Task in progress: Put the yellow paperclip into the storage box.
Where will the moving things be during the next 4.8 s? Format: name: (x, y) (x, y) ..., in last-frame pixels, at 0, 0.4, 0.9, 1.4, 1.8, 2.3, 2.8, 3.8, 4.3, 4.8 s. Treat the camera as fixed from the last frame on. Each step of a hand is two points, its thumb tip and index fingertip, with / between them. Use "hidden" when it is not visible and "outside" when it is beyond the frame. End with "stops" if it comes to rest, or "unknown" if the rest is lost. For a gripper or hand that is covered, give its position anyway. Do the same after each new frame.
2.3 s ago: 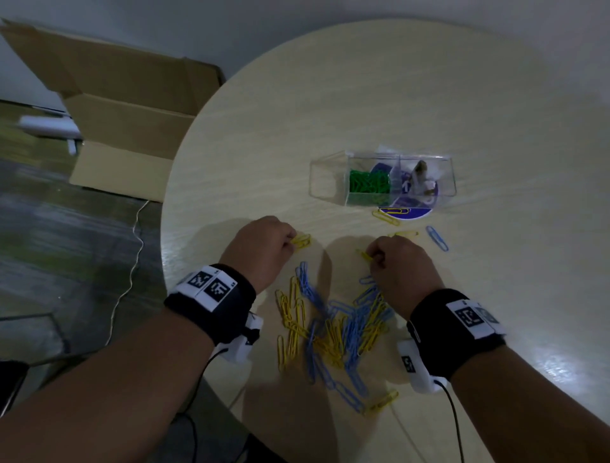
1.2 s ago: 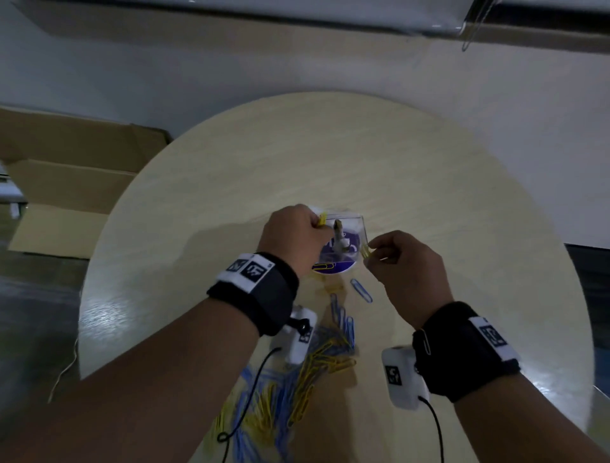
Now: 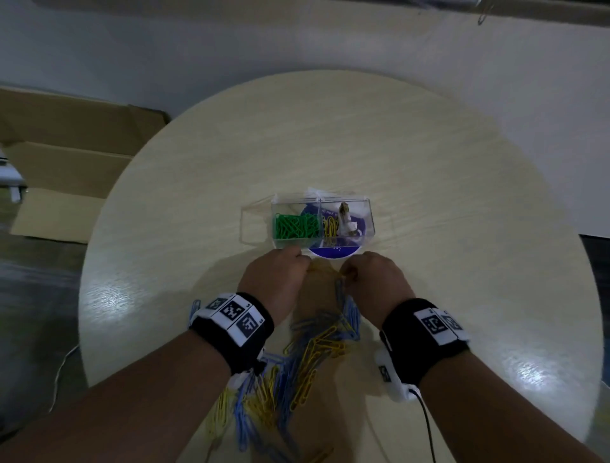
yellow paperclip: (338, 276) (341, 250) (344, 211) hidden hidden hidden hidden hidden hidden hidden
small bunch of yellow paperclips: hidden hidden hidden hidden hidden hidden hidden (275, 377) (272, 387) (267, 387)
left hand: (297, 274)/(306, 268) (313, 279)/(309, 277) (309, 211)/(314, 211) (276, 416)/(283, 375) (289, 379)/(308, 355) (216, 379)/(235, 367) (198, 423)/(220, 408) (192, 379)/(207, 348) (190, 383)/(208, 355) (192, 382)/(192, 376)
right hand: (349, 277)/(342, 275) (356, 284)/(353, 283) (351, 224)/(352, 224) (314, 427)/(313, 371) (322, 414)/(333, 364) (319, 410)/(309, 385) (295, 393)/(308, 352) (292, 391)/(290, 377) (284, 401)/(287, 394) (282, 400)/(281, 394)

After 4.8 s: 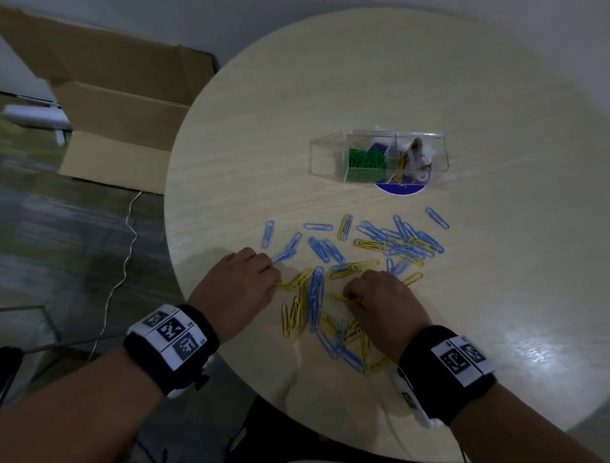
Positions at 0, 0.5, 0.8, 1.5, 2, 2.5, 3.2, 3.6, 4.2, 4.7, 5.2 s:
small bunch of yellow paperclips: (285, 284) (313, 245) (413, 130) hidden hidden hidden hidden hidden hidden hidden hidden
small bunch of yellow paperclips: (339, 298) (413, 253) (455, 222) (430, 142) (415, 147) (410, 145) hidden hidden hidden hidden hidden
blue paperclip: (345, 226) (345, 226) (345, 226) (345, 226) (345, 226) (345, 226) (345, 226) (345, 226) (327, 199) (309, 196) (309, 196)
left hand: (272, 287)/(270, 284) (304, 263)/(300, 258) (397, 157)/(394, 153) (377, 142)/(384, 134) (331, 166)/(338, 161) (312, 182)/(322, 173) (324, 306)/(336, 272) (322, 244)/(328, 238) (317, 209)/(321, 213) (328, 227)/(327, 228) (326, 247)/(326, 247)
right hand: (354, 308)/(351, 305) (416, 268)/(417, 261) (458, 239)/(462, 232) (437, 156)/(439, 153) (425, 150)/(429, 142) (419, 137)/(415, 138) (387, 291)/(393, 247) (392, 282)/(392, 267) (417, 274)/(413, 256) (415, 254)/(414, 246) (425, 277)/(421, 261)

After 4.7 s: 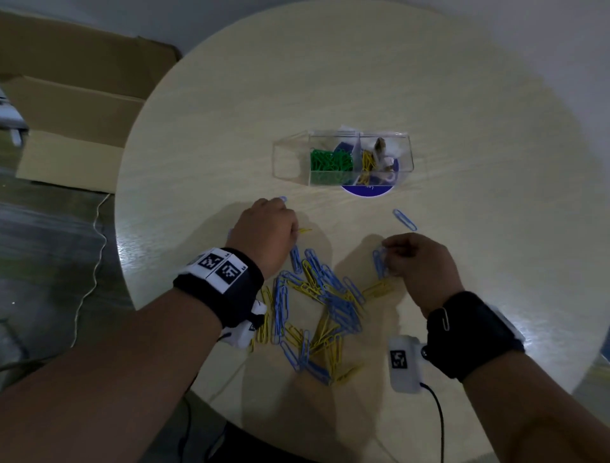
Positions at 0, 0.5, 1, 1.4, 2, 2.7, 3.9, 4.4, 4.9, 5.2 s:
small bunch of yellow paperclips: hidden (249, 334) (249, 334) (249, 334) (236, 309) (225, 299) hidden hidden hidden hidden
yellow paperclip: hidden hidden hidden (265, 301) (265, 301) (268, 297) (415, 158) hidden hidden hidden
left hand: (293, 234)/(293, 234) (290, 255)/(290, 255) (296, 250)/(296, 249) (240, 320)/(236, 317) (233, 325)/(228, 317) (217, 316)/(217, 308) (350, 135)/(355, 125) (292, 239)/(303, 232) (306, 304)/(315, 296) (293, 251)/(302, 243)
right hand: (382, 258)/(382, 250) (392, 282)/(388, 266) (391, 306)/(391, 301) (360, 304)/(357, 297) (334, 294)/(326, 285) (281, 300)/(281, 287) (416, 171)/(424, 162) (412, 196)/(407, 194) (343, 347)/(345, 317) (365, 276)/(356, 263)

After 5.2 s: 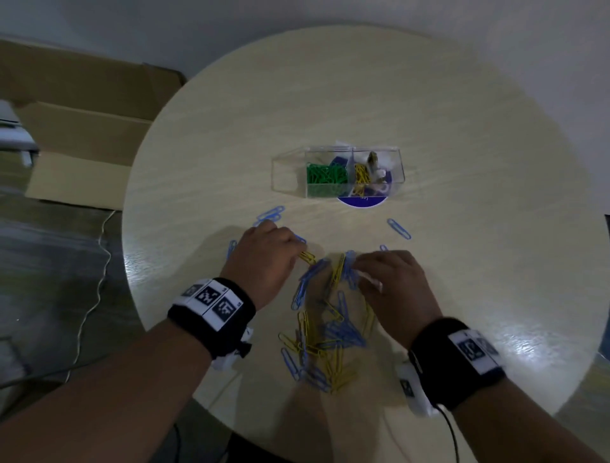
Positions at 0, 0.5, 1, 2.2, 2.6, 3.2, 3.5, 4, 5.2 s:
small bunch of yellow paperclips: (307, 257) (287, 259) (247, 308) hidden hidden (287, 254) (342, 160) hidden hidden
small bunch of yellow paperclips: hidden hidden hidden (383, 304) (383, 302) (376, 300) (385, 287) (401, 263) hidden
left hand: (292, 260)/(301, 253) (277, 269)/(275, 267) (241, 320)/(243, 309) (296, 335)/(319, 301) (278, 303)/(289, 281) (289, 268)/(291, 257) (341, 174)/(342, 172) (349, 141)/(348, 128) (284, 343)/(299, 328)
right hand: (361, 283)/(352, 271) (372, 263)/(374, 243) (357, 227)/(355, 227) (409, 317)/(379, 281) (412, 299)/(406, 290) (387, 316)/(382, 304) (390, 315)/(385, 312) (405, 280)/(400, 272) (364, 372)/(369, 316)

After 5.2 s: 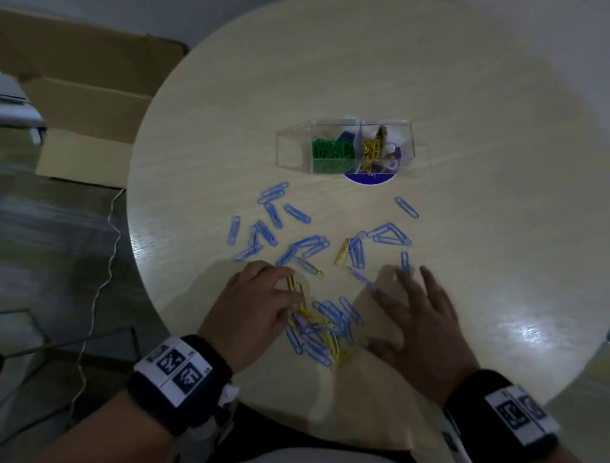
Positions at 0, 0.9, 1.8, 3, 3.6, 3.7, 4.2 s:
tangled bunch of yellow paperclips: hidden hidden (313, 291) (342, 281) (399, 147) (411, 113) (384, 130)
small bunch of yellow paperclips: hidden hidden (281, 288) hidden (296, 256) (294, 249) (312, 236)
left hand: (287, 317)/(303, 303) (270, 278)/(279, 271) (262, 295)/(263, 291) (302, 299)/(302, 278) (300, 262)/(303, 259) (302, 256)/(306, 252) (309, 249)/(310, 244)
right hand: (366, 347)/(373, 293) (348, 257)/(345, 256) (359, 306)/(355, 301) (347, 286)/(347, 286) (405, 145)/(406, 147) (411, 118)/(411, 120) (387, 125)/(386, 127)

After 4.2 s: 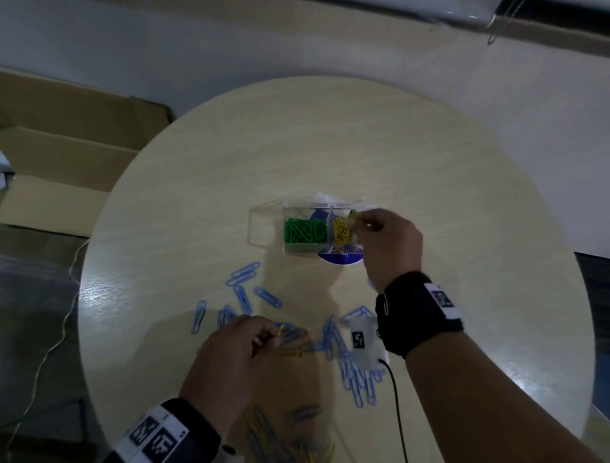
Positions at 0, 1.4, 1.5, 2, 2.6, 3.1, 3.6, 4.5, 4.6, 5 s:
clear plastic storage box: (313, 227) (338, 226) (341, 226) (320, 224) stops
small bunch of yellow paperclips: (280, 329) (343, 228) hidden hidden hidden hidden hidden hidden hidden hidden
small bunch of yellow paperclips: hidden hidden hidden (294, 356) (279, 362) (237, 408) (234, 405) (261, 353) (288, 299) (346, 210)
small bunch of yellow paperclips: (322, 452) (322, 452) (322, 452) (322, 452) (328, 454) (352, 412) outside (348, 453) (360, 430) (398, 306)
left hand: (277, 344)/(278, 339) (344, 241)/(338, 237) (343, 240)/(337, 238) (260, 376)/(271, 351) (267, 367)/(267, 365) (218, 414)/(223, 408) (223, 418)/(227, 410) (262, 364)/(254, 366) (288, 313)/(280, 314) (351, 214)/(341, 214)
right hand: (356, 216)/(355, 216) (383, 362)/(376, 347) (376, 374)/(365, 356) (322, 406)/(323, 344) outside (353, 439)/(353, 427) outside outside (368, 450)/(359, 440) (403, 323)/(402, 312)

